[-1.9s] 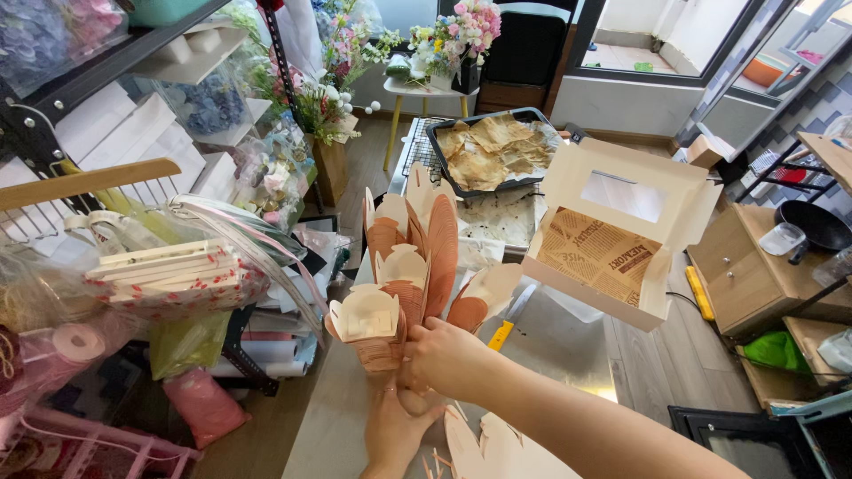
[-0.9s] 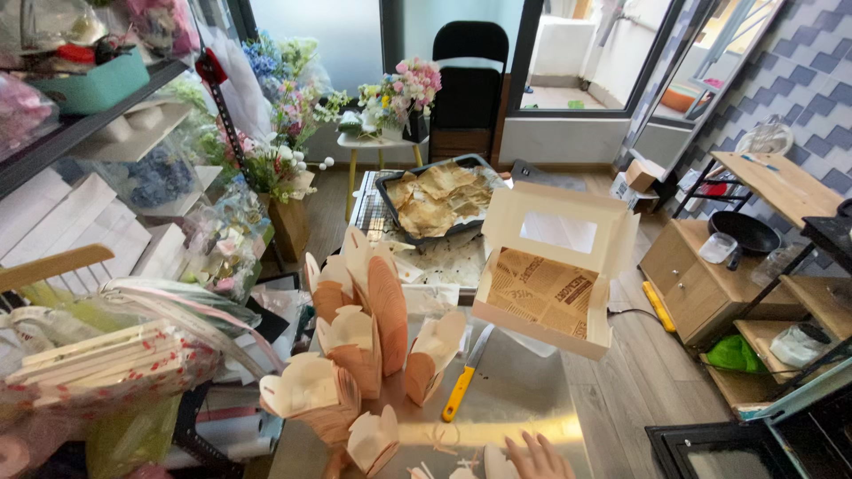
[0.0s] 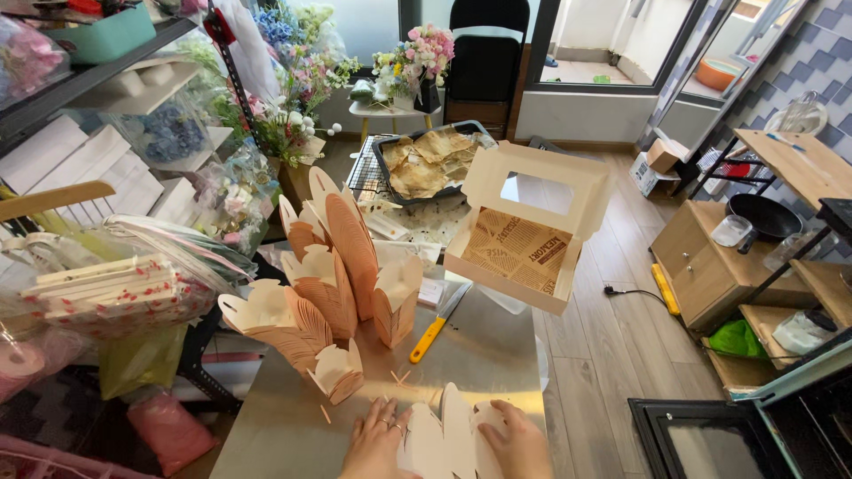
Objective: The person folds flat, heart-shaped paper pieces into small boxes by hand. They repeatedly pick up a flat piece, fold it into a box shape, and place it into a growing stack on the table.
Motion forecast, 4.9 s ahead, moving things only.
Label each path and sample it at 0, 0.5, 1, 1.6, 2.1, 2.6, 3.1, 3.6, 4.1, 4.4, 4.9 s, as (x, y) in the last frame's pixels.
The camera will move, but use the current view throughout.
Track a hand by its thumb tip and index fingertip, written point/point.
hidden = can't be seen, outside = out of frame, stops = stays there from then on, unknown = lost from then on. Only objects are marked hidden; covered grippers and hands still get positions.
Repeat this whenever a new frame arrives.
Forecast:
peach paper favor box: (450, 439) (448, 422) (476, 387) (437, 412) (386, 396) (344, 381) (388, 376) (409, 371) (368, 389) (329, 383) (359, 407)
left hand: outside/(406, 408) (423, 460)/(407, 380) (444, 400)/(450, 401) (469, 418)/(484, 397) (442, 420)/(451, 399) (435, 431)/(444, 422) (436, 430)/(446, 419) (437, 413)/(448, 403) (399, 387)/(413, 379) (394, 377)/(412, 383) (357, 367)/(377, 369)
right hand: (485, 426)/(497, 402) (481, 422)/(482, 399) (488, 408)/(522, 363) (491, 453)/(488, 432) (468, 424)/(474, 425) (451, 442)/(465, 441) (451, 437)/(459, 438) (466, 391)/(466, 384) (425, 378)/(436, 359) (396, 389)/(398, 371) (462, 397)/(483, 357)

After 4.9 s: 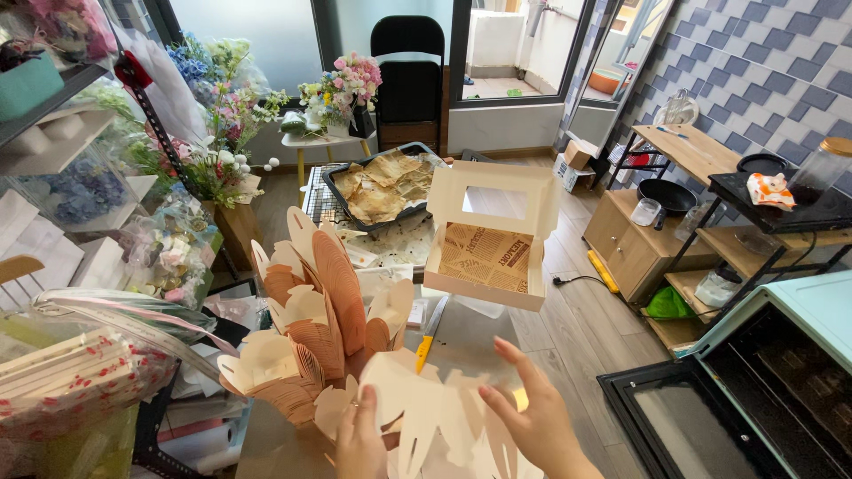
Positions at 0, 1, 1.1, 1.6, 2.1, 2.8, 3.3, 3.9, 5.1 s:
peach paper favor box: (429, 412) (451, 430) (444, 424) (458, 406) (429, 427) (428, 428) (434, 464) (433, 455) (425, 434)
left hand: (369, 390)/(385, 389) (438, 419)/(440, 417) (431, 400)/(438, 400) (465, 434)/(467, 414) (409, 382)/(422, 365) (419, 399)/(420, 377) (436, 444)/(423, 439) (426, 414)/(433, 413) (442, 443)/(419, 425)
right hand: (485, 392)/(496, 351) (496, 416)/(486, 399) (498, 413)/(489, 397) (504, 394)/(502, 374) (489, 422)/(478, 407) (479, 433)/(463, 389) (455, 448)/(477, 443) (454, 437)/(467, 425) (439, 430)/(430, 413)

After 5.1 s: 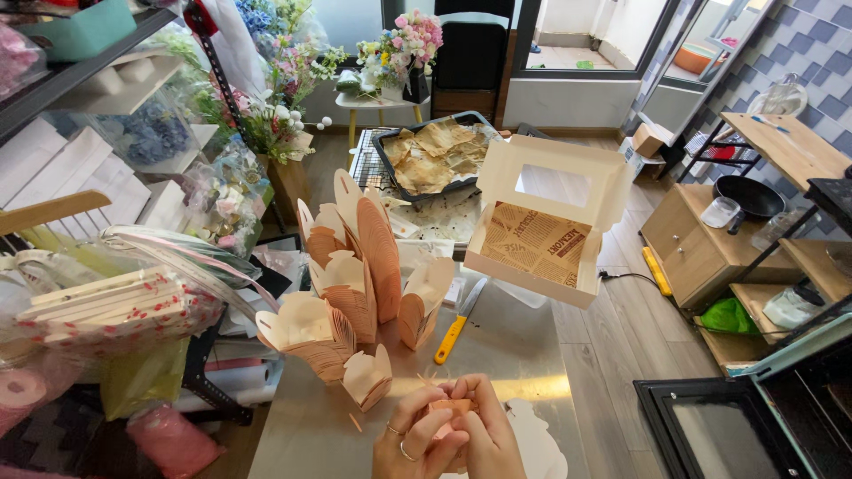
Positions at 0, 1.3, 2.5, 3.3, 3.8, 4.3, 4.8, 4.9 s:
peach paper favor box: (449, 416) (388, 355) (371, 366) stops
peach paper favor box: (535, 442) (535, 442) (476, 447) (477, 448) (475, 442) (490, 453) (455, 425) (411, 406)
left hand: (466, 432)/(445, 411) (375, 429)/(337, 399) (449, 462)/(401, 433) (447, 451)/(430, 449) (463, 478)/(473, 458) (456, 433)/(467, 427) (411, 421)/(424, 403) (402, 411)/(411, 398)
right hand: (463, 417)/(456, 398) (353, 410)/(322, 388) (515, 450)/(547, 406) (517, 442)/(537, 396) (524, 430)/(526, 401) (498, 450)/(489, 432) (458, 427)/(453, 410) (453, 422)/(451, 408)

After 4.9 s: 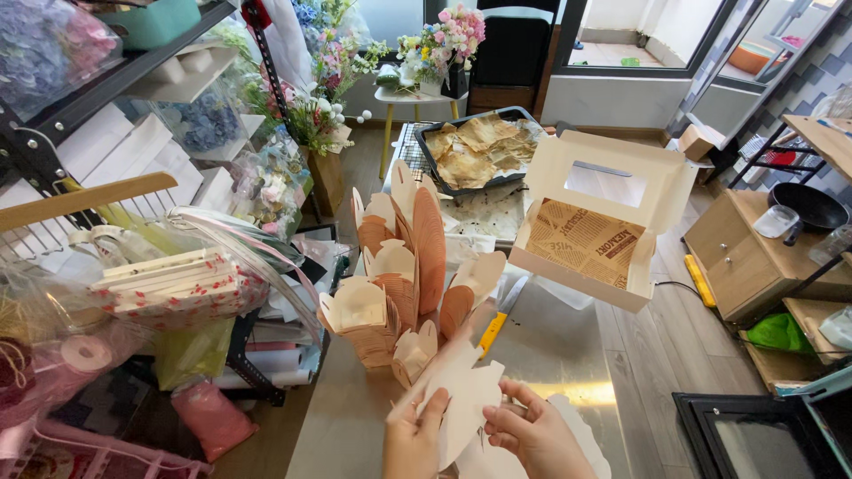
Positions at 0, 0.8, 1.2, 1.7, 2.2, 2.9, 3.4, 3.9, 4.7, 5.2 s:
peach paper favor box: (459, 392) (455, 379) (497, 422) (497, 422) (503, 449) (499, 406) (501, 396) (532, 435) (531, 447) (525, 434)
left hand: (446, 398)/(454, 387) (485, 423)/(485, 410) (418, 428)/(462, 394) (476, 405)/(486, 398) (477, 411)/(485, 402) (428, 363)/(444, 356) (424, 371)/(434, 362) (500, 455)/(503, 377) (528, 428)/(530, 411) (505, 388)/(500, 401)
right hand: (496, 413)/(493, 400) (509, 423)/(512, 406) (526, 405)/(524, 388) (514, 396)/(525, 369) (496, 405)/(491, 388) (567, 406)/(564, 392) (573, 401)/(574, 382) (562, 408)/(551, 389) (567, 429)/(556, 408) (579, 450)/(567, 431)

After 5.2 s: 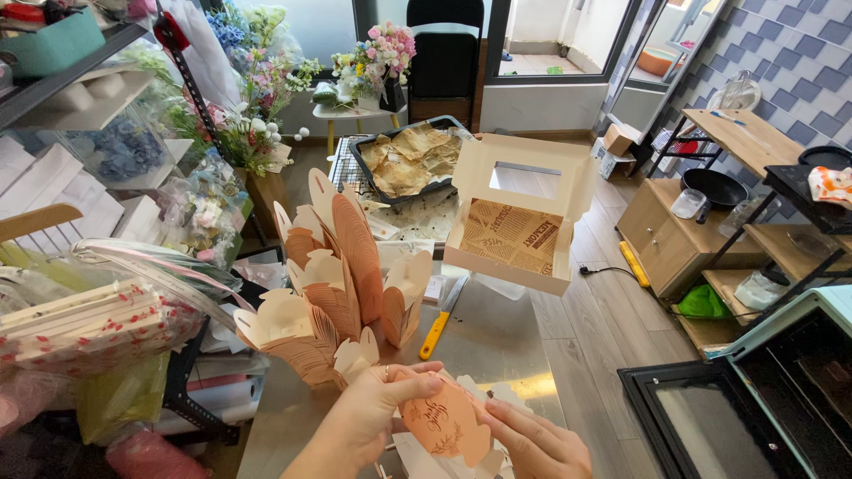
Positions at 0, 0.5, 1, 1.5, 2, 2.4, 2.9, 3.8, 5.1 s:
peach paper favor box: (446, 419) (434, 432) (430, 419) (449, 438) (455, 441) (450, 441) (449, 424) (356, 340) (354, 356)
peach paper favor box: (490, 446) (490, 446) (490, 446) (490, 446) (490, 446) (490, 446) (490, 446) (490, 446) (468, 429)
left hand: (432, 379)/(429, 393) (432, 399)/(436, 394) (428, 393)/(425, 363) (462, 436)/(431, 404) (462, 436)/(445, 399) (449, 431)/(450, 414) (467, 444)/(456, 447) (331, 425)/(321, 423) (445, 435)/(421, 391)
right hand: (505, 427)/(491, 411) (484, 421)/(491, 426) (484, 415)/(489, 408) (471, 434)/(494, 424) (483, 433)/(509, 434) (468, 416)/(474, 399) (467, 422)/(457, 399) (362, 378)/(345, 360) (504, 412)/(507, 388)

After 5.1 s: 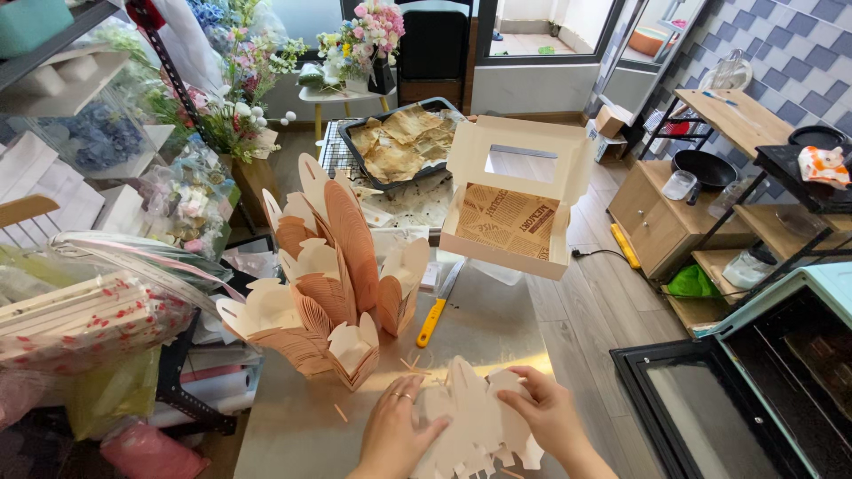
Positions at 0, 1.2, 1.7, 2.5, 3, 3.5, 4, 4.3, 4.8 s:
peach paper favor box: (473, 419) (501, 363) (473, 410) (406, 378) (435, 366) (452, 373) (434, 382) (459, 390) (471, 428)
left hand: (444, 420)/(419, 376) (457, 385)/(465, 386) (438, 381)/(443, 363) (438, 398)/(442, 383) (446, 399)/(449, 388) (470, 421)/(460, 380) (397, 365)/(413, 357) (423, 375)/(433, 371) (422, 385)/(433, 381)
right hand: (502, 396)/(504, 372) (490, 375)/(511, 327) (475, 396)/(471, 387) (465, 374)/(476, 364) (472, 367)/(478, 363) (472, 354)/(476, 334) (445, 389)/(453, 369) (451, 359)/(462, 344) (451, 378)/(445, 349)

